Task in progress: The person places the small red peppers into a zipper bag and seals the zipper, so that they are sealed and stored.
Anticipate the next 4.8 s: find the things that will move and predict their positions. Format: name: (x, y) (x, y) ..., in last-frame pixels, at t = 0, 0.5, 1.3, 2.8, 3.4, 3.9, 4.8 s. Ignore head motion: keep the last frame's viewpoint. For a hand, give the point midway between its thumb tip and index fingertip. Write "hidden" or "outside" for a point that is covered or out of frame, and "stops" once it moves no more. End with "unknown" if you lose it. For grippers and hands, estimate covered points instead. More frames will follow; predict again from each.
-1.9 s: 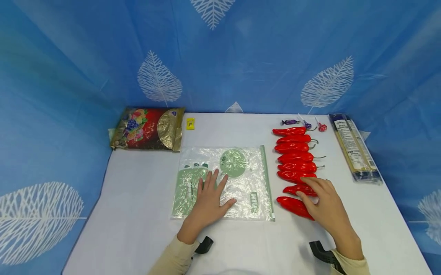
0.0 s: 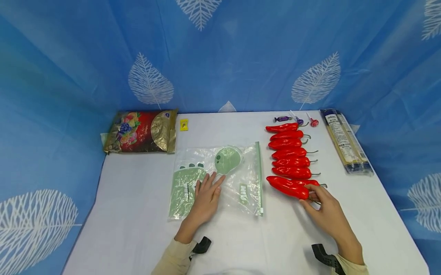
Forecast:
small red pepper: (289, 187) (277, 182) (250, 182) (240, 181) (239, 181) stops
small red pepper: (305, 183) (305, 183) (305, 183) (305, 183) (305, 183) (305, 183) (289, 180)
right hand: (305, 197) (293, 189) (273, 184) (273, 186) (270, 184) (324, 183) (316, 187)

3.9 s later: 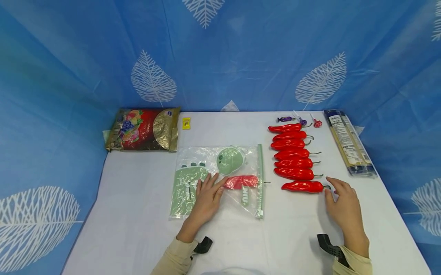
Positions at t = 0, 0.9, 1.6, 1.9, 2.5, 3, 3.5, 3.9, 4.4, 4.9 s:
small red pepper: (303, 186) (293, 181) (258, 174) (254, 172) (254, 170) (254, 171) (244, 174) stops
small red pepper: (295, 173) (295, 173) (295, 173) (295, 173) (295, 173) (295, 173) (295, 173) (295, 173) (295, 173) (290, 181)
right hand: (328, 185) (319, 189) (283, 176) (280, 173) (287, 172) (289, 173) (279, 174) (273, 175) (320, 174) (318, 185)

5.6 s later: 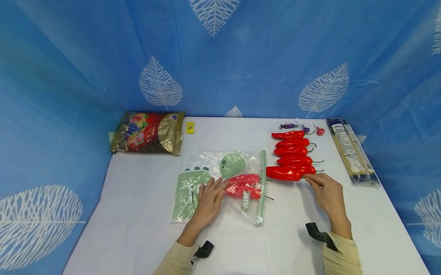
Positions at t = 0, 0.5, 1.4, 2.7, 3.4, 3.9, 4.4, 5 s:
small red pepper: (284, 173) (267, 171) (247, 168) stops
small red pepper: (299, 170) (299, 170) (299, 170) (298, 172) (290, 208) (283, 209) (264, 205) (251, 202)
right hand: (308, 179) (292, 175) (274, 167) (320, 179) (315, 212) (306, 213) (286, 210) (280, 208)

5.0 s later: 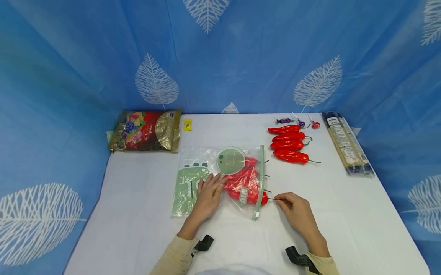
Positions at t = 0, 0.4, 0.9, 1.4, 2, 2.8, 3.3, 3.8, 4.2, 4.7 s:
small red pepper: (291, 157) (291, 157) (291, 157) (291, 157) (291, 157) (285, 172) (283, 171) (263, 168) (249, 166) (248, 165)
left hand: (227, 182) (227, 181) (227, 181) (227, 182) (230, 182) (241, 181) stops
right hand: (278, 201) (271, 202) (270, 199) (296, 181) (314, 164) (309, 180) (307, 179) (286, 172) (271, 169) (273, 168)

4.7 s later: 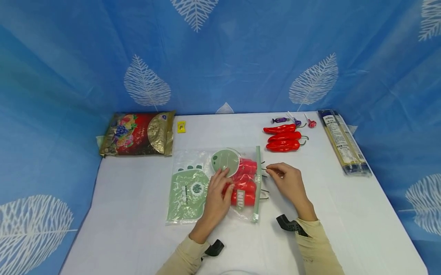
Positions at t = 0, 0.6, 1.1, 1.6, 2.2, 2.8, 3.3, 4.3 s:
small red pepper: (283, 146) (283, 146) (285, 154) (284, 179) (272, 185) (248, 179) (243, 178) (242, 179)
small red pepper: (285, 137) (285, 137) (285, 137) (285, 137) (285, 137) (285, 137) (285, 137) (288, 148)
right hand: (269, 170) (306, 148) (308, 164) (310, 188) (298, 189) (273, 177) (270, 172) (311, 156)

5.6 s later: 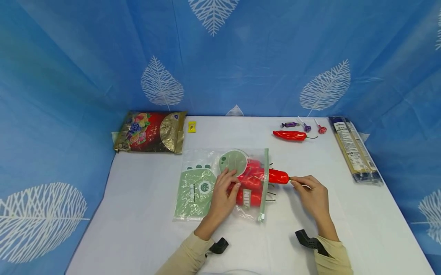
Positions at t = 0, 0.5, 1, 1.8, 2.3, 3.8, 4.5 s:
small red pepper: (271, 176) (255, 173) (251, 174) (250, 174) (250, 174) hidden hidden
small red pepper: (291, 135) (291, 135) (291, 135) (291, 138) (290, 149) (265, 157) (255, 156)
right hand: (294, 181) (280, 178) (275, 176) (312, 143) (311, 157) (286, 162) (276, 158)

